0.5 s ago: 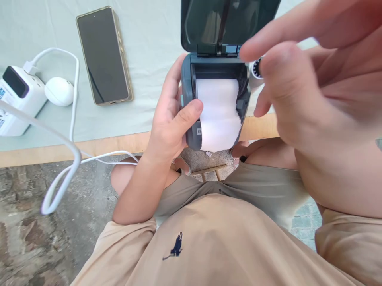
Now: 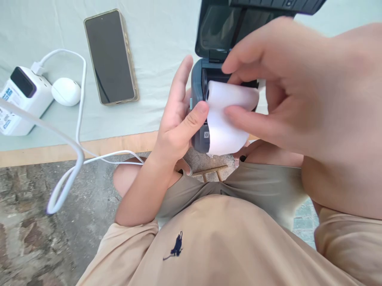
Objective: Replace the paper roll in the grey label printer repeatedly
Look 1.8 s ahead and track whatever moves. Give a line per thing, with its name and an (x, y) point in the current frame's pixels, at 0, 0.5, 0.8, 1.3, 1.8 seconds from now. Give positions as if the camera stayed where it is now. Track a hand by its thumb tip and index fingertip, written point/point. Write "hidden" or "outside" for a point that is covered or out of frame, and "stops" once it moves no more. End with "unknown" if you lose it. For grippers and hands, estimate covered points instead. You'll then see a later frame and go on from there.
grey label printer: (220, 83) (213, 84) (217, 82) (218, 82) (215, 103)
white paper roll with small core: (232, 105) (358, 37) (325, 42) stops
white paper roll with black ribbed core: (265, 73) (265, 73) (265, 73) (257, 71) hidden
left hand: (193, 95)/(199, 60) (189, 85)/(195, 55) (196, 85)/(204, 54) (204, 95)/(204, 57) (202, 100)/(202, 61)
right hand: (235, 105)/(226, 73) (358, 32)/(342, 24) (305, 69)/(334, 8) (244, 91)/(240, 59) unknown

